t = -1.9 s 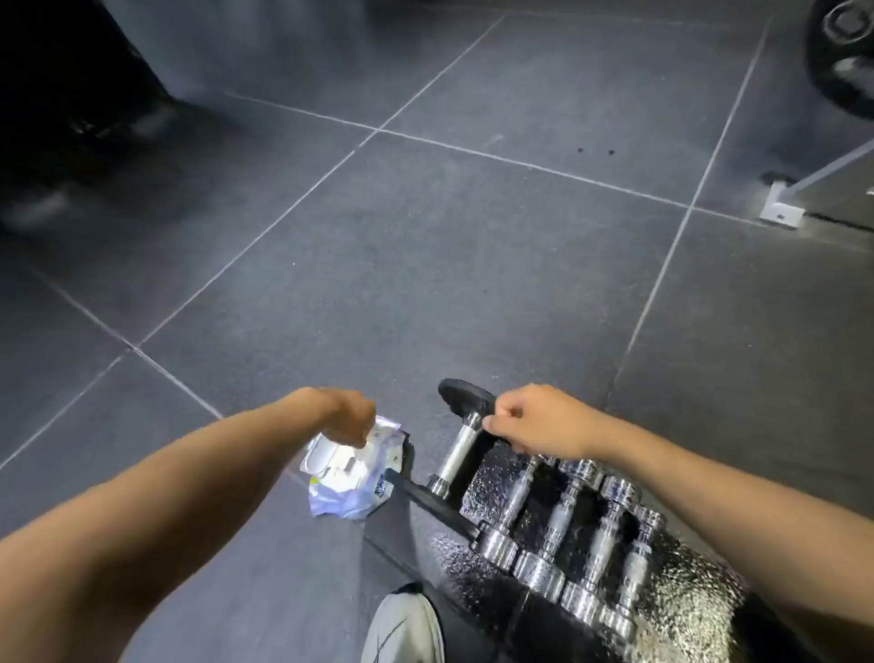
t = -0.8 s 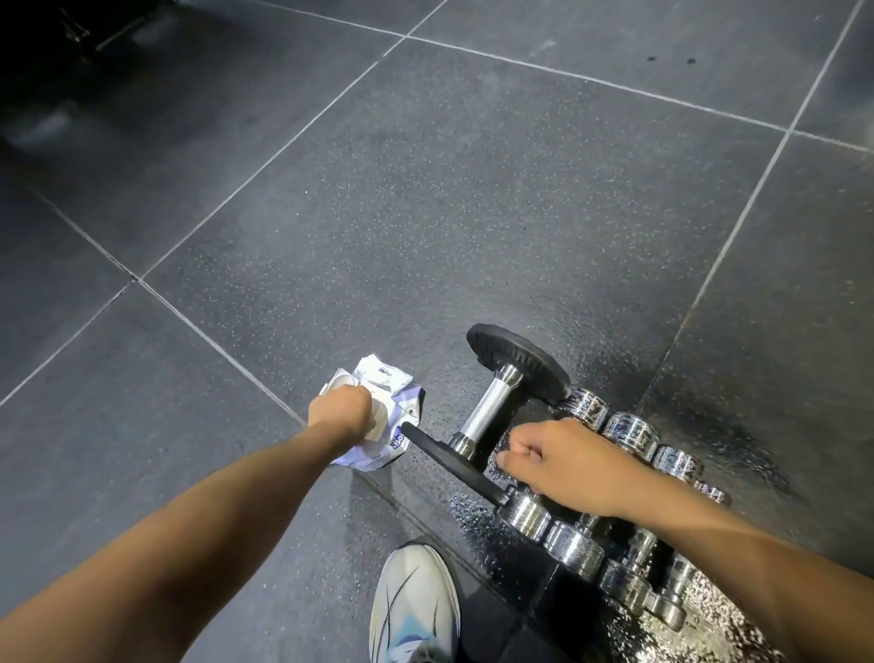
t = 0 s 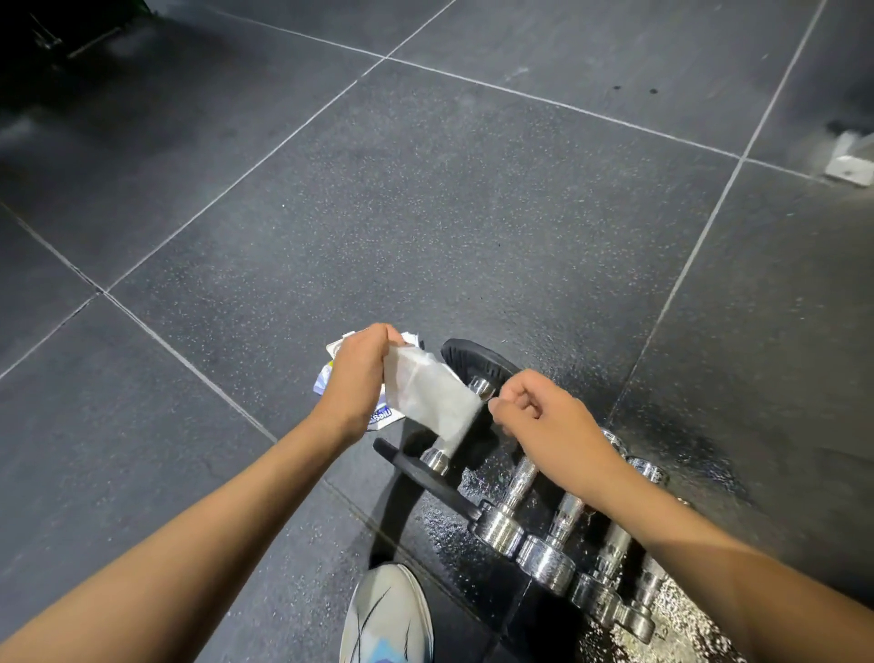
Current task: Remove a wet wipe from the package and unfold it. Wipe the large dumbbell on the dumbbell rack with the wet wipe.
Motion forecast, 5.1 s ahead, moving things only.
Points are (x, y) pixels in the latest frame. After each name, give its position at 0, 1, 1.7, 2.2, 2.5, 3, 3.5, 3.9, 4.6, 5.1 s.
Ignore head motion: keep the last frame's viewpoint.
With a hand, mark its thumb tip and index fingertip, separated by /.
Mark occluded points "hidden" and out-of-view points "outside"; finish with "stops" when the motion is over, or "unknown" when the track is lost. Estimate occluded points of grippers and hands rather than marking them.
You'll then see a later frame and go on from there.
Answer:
white wet wipe: (430, 392) (465, 401) (457, 421) (455, 432) (453, 430) (471, 397) (443, 467) (470, 404) (447, 448) (443, 451)
left hand: (390, 343)/(400, 362) (441, 347)/(444, 352) (402, 356)/(408, 364) (426, 378)/(415, 357) (422, 407)/(421, 420) (409, 413)/(406, 408) (402, 392)/(404, 398) (401, 385)/(406, 398) stops
right hand: (495, 402)/(504, 415) (505, 371)/(499, 371) (515, 410)/(507, 418) (496, 458)/(507, 455) (495, 454)/(467, 433) (455, 447)/(430, 435) (462, 466)/(463, 449) (455, 451)/(444, 453) (463, 421)/(462, 428) (469, 455)/(469, 442)

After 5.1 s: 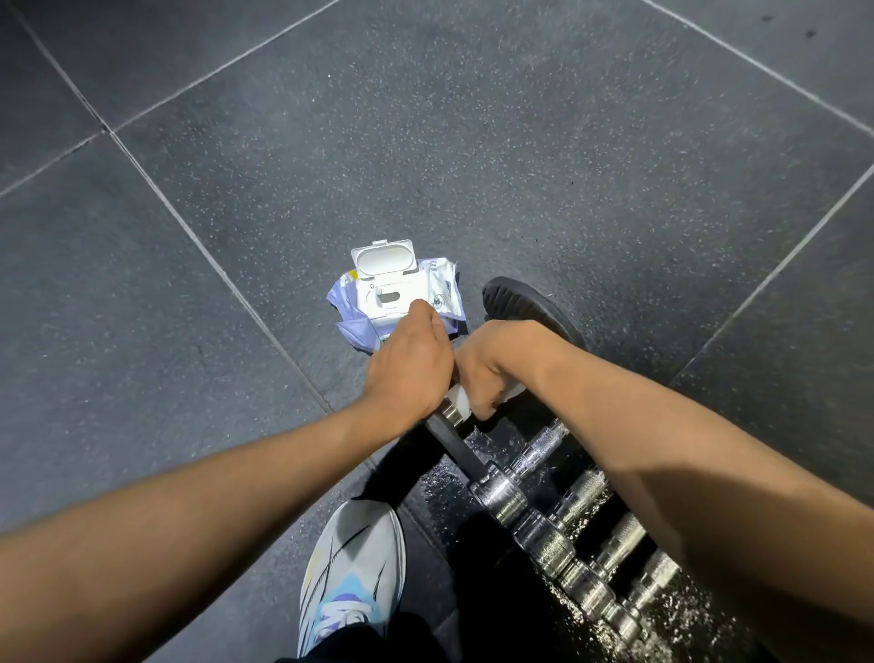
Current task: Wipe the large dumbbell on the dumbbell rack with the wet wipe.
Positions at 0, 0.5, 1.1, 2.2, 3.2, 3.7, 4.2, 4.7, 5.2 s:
white wet wipe: (462, 399) (499, 337) (451, 415) (504, 344) (501, 358) (466, 395) (461, 394) (498, 351) (512, 350)
right hand: (490, 410)/(492, 397) (472, 359)/(471, 386) (466, 403)/(467, 400) (469, 378)/(463, 388) (455, 391)/(446, 395) (493, 391)/(494, 377) (482, 381)/(487, 382) (459, 393)/(450, 381) (460, 411)/(455, 392)

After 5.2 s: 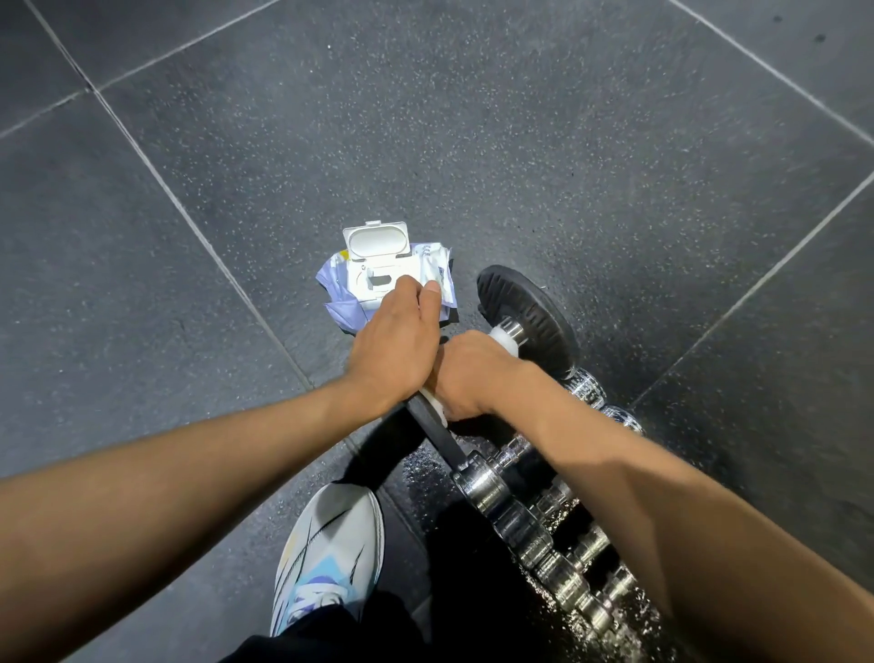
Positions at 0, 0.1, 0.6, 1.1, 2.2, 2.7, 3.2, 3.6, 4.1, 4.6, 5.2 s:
white wet wipe: (503, 340) (433, 403) (494, 337) (457, 376) (521, 420) (513, 404) (503, 385) (507, 374) (459, 377) (505, 336) (466, 390)
right hand: (447, 399)/(442, 380) (456, 409)/(459, 387) (446, 360)/(441, 377) (489, 392)/(487, 373) (527, 408)/(520, 398) unknown

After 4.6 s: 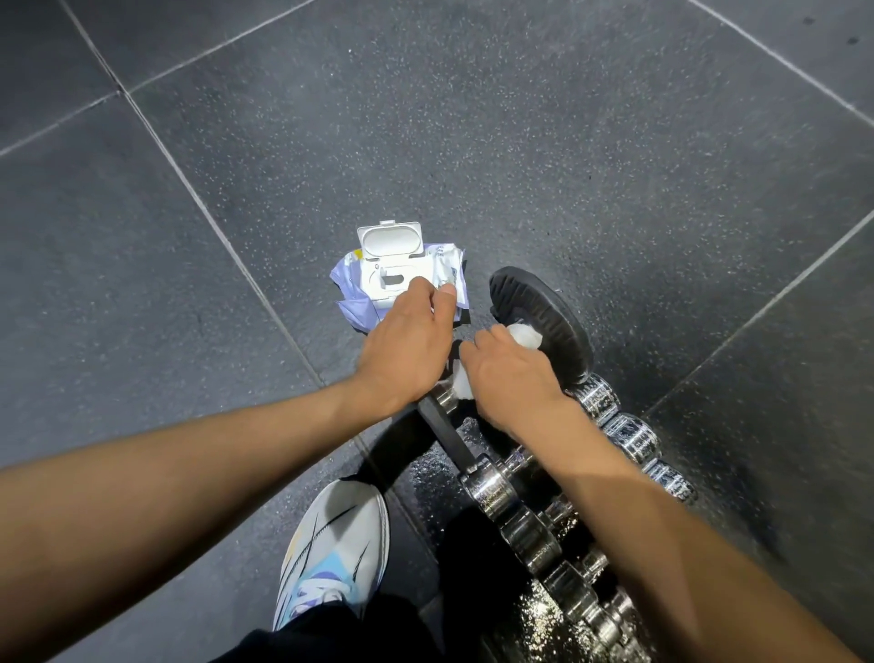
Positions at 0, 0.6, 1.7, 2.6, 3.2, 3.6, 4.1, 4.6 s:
white wet wipe: (516, 338) (475, 391) (500, 345) (479, 412) (474, 406) (472, 408) (474, 374) (470, 413)
right hand: (480, 382)/(468, 352) (553, 437)/(473, 366) (469, 388)/(453, 384) (474, 425)/(464, 423) (476, 413)/(460, 375) (491, 417)/(458, 388) (490, 394)/(458, 350) (491, 435)/(457, 408)

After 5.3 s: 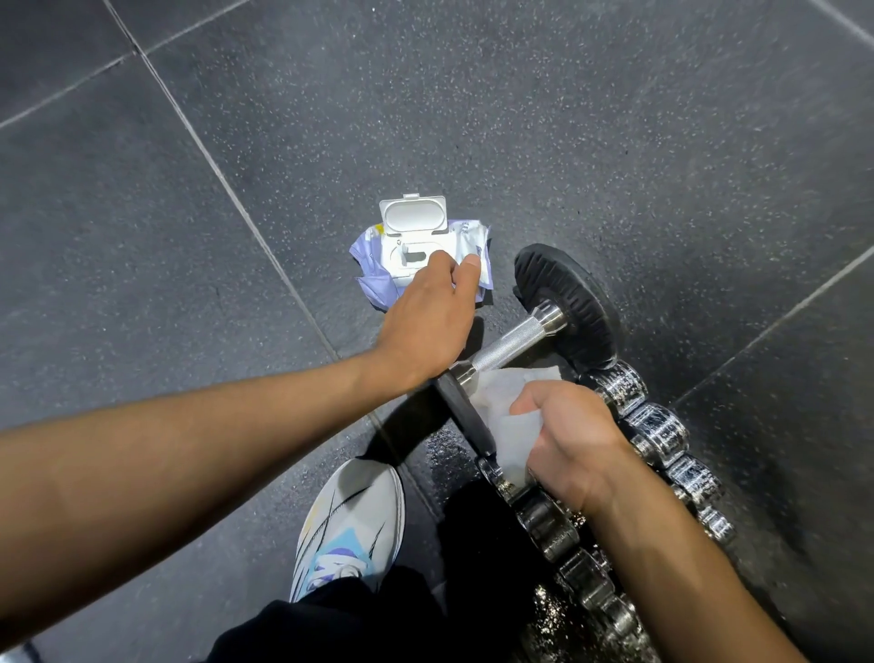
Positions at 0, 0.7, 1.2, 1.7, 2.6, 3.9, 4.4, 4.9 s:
white wet wipe: (509, 410) (500, 404) (498, 372) (495, 341) (476, 376) (500, 337) (491, 363) (526, 358)
right hand: (513, 419)/(506, 403) (492, 395)/(466, 359) unknown

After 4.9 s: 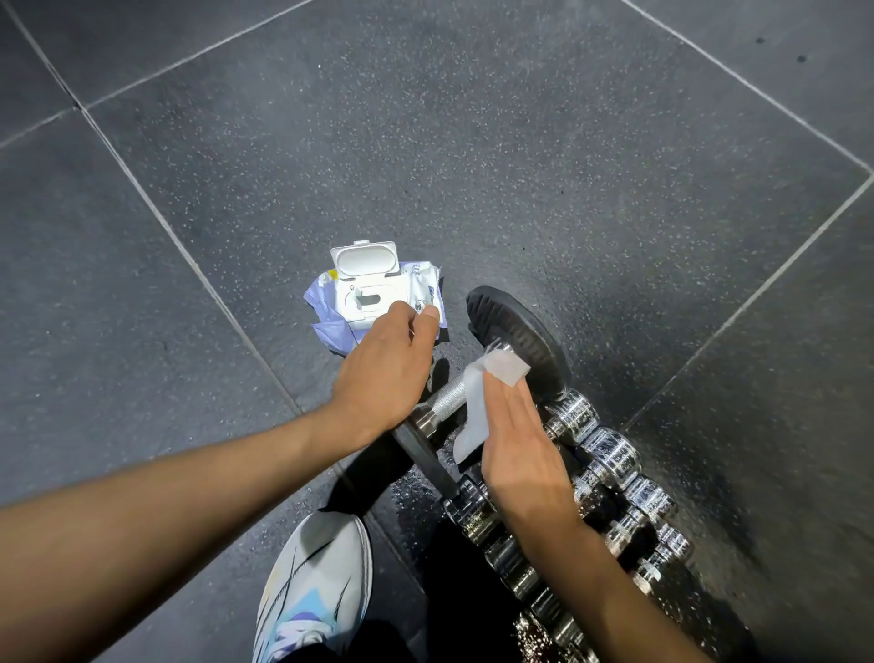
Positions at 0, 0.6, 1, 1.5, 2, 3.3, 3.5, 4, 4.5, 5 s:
white wet wipe: (482, 394) (483, 395) (474, 392) (503, 396) (480, 374) (457, 388) (458, 382) (472, 378) (454, 404) (475, 361)
left hand: (432, 304)/(421, 340) (431, 308)/(421, 339) (432, 306)/(421, 341) (431, 305)/(422, 340) (429, 307)/(422, 339) (428, 309)/(421, 333) (431, 311)/(421, 339) (445, 354)/(440, 355) (429, 361)/(426, 369) (407, 321)/(406, 345)
right hand: (502, 430)/(487, 369) (499, 423)/(493, 356) (478, 406)/(472, 366) (495, 425)/(503, 388) (495, 383)/(483, 357) (484, 431)/(428, 382) (476, 420)/(442, 381) (474, 426)/(431, 414) (467, 419)/(444, 388) (449, 411)/(441, 413)

